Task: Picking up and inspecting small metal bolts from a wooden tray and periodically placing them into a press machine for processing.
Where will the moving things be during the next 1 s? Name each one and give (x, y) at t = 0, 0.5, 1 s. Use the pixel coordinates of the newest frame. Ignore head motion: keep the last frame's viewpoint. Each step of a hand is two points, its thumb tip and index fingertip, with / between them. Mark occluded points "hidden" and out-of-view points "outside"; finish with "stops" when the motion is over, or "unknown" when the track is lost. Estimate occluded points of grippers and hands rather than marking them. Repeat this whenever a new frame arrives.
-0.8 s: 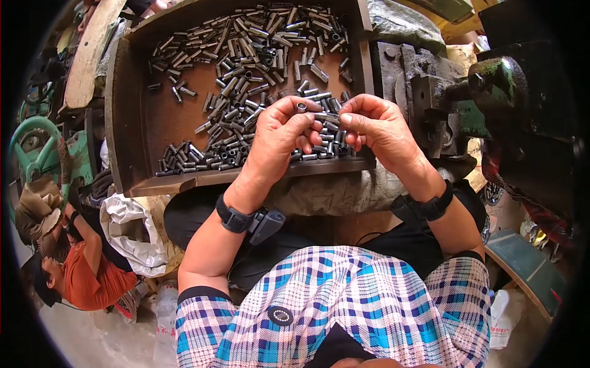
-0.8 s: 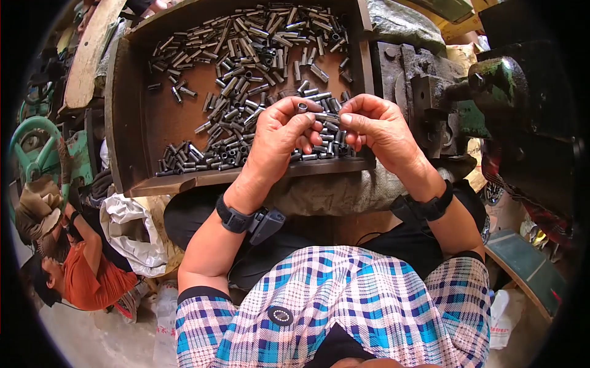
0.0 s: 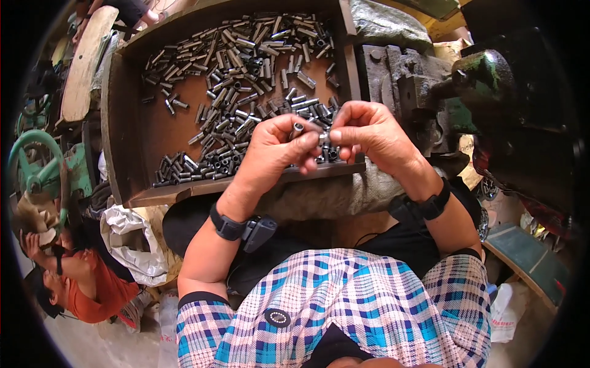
small metal bolt sleeve: (324, 138) (318, 138) (455, 210)
small hollow metal sleeve: (297, 130) (288, 127) (293, 112)
left hand: (313, 135)/(316, 134) (305, 131)/(306, 129) (308, 114)/(306, 113)
right hand: (335, 134)/(337, 132) (327, 133)/(325, 132) (453, 220)/(474, 203)

